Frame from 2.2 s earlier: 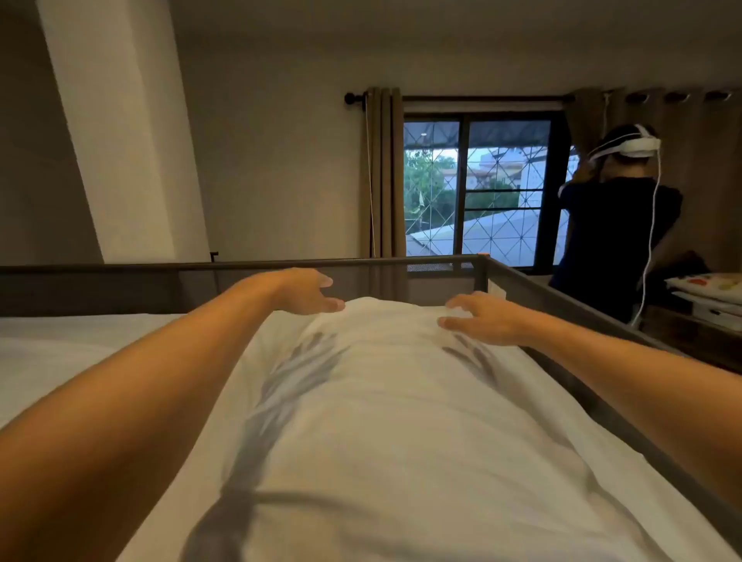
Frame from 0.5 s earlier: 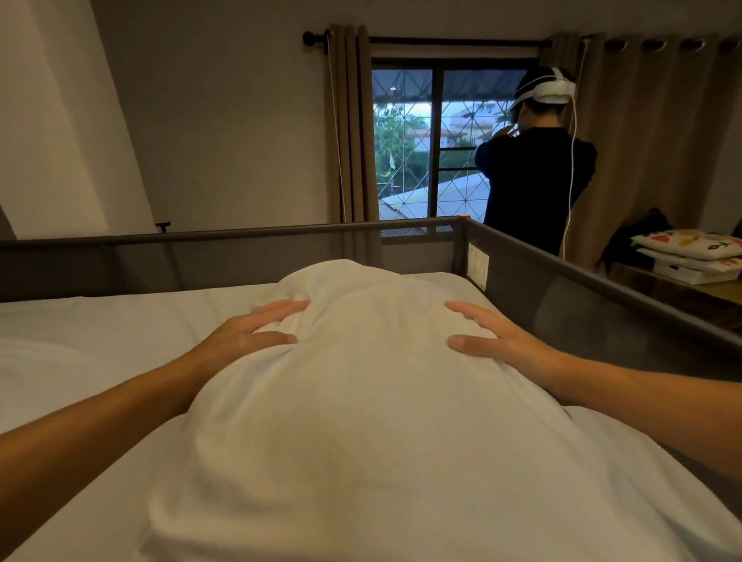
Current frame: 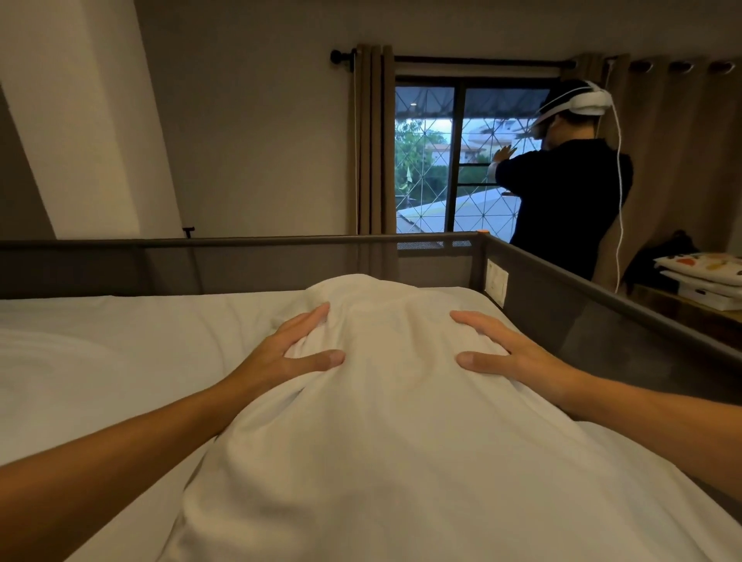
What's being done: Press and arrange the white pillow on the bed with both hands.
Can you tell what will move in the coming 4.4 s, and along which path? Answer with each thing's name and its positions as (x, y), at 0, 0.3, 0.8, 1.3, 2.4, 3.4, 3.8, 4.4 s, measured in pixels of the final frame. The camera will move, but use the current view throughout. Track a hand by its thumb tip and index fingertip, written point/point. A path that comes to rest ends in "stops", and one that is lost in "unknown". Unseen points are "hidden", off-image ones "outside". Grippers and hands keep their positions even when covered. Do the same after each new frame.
white pillow: (406, 417) (406, 397) (337, 324) hidden hidden hidden hidden hidden
left hand: (344, 353)/(331, 303) (353, 330)/(348, 279) (244, 158)/(245, 71) unknown
right hand: (457, 355)/(448, 310) (462, 332)/(446, 284) (434, 164)/(420, 80) outside unknown

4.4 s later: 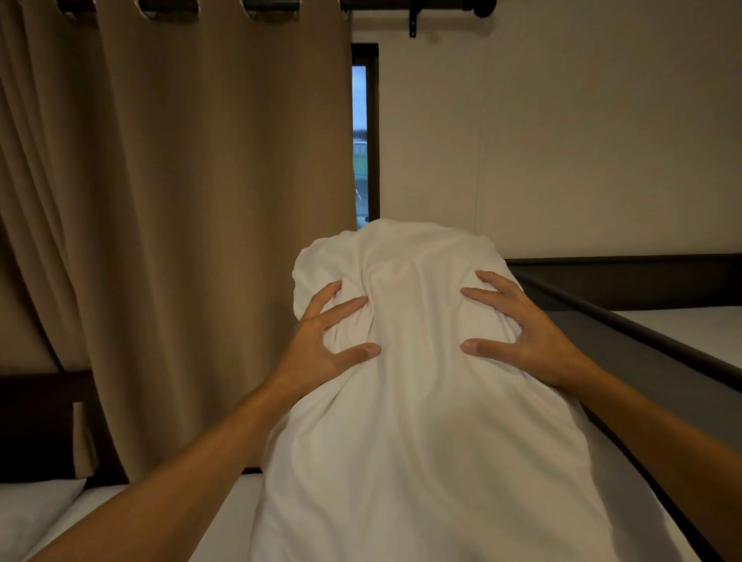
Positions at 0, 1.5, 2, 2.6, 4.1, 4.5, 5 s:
white pillow: (429, 394) (508, 257) (558, 255) (579, 254) (639, 293) (637, 312) (644, 318)
left hand: (379, 348)/(369, 298) (480, 204)/(482, 176) (536, 201)/(544, 180) (562, 198)/(579, 186) (645, 244)/(665, 237) (646, 273)/(662, 269) (644, 282)/(657, 278)
right hand: (466, 347)/(462, 290) (545, 200)/(549, 166) (594, 199)/(606, 174) (612, 189)/(634, 177) (685, 249)/(717, 242) (684, 280)/(714, 276) (693, 297)/(723, 297)

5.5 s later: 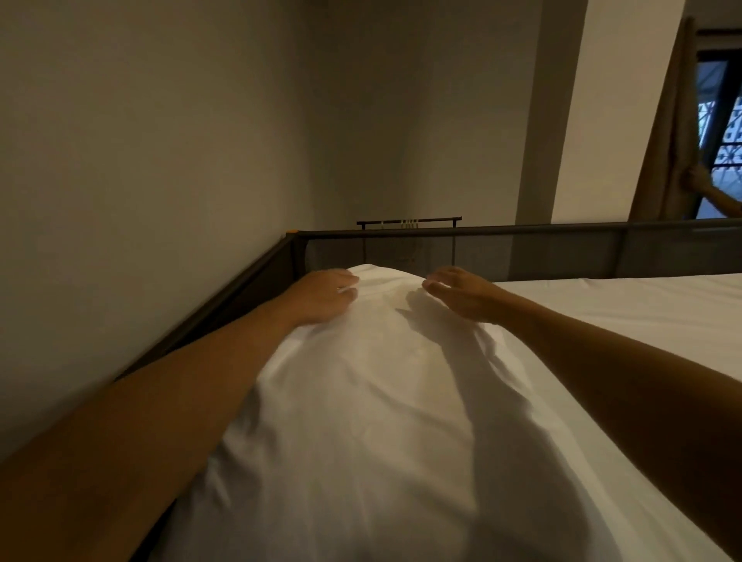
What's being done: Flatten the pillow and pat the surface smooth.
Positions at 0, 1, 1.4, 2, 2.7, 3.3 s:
white pillow: (388, 406) (385, 420) (379, 426) (387, 449) stops
left hand: (354, 289)/(356, 280) (386, 325)/(387, 301) (285, 339)/(276, 322) (288, 397)/(276, 364) (288, 393)/(270, 356) (320, 398)/(274, 362)
right hand: (423, 283)/(425, 279) (421, 313)/(426, 298) (479, 345)/(481, 336) (488, 389)/(505, 378) (498, 399)/(508, 376) (468, 397)/(496, 378)

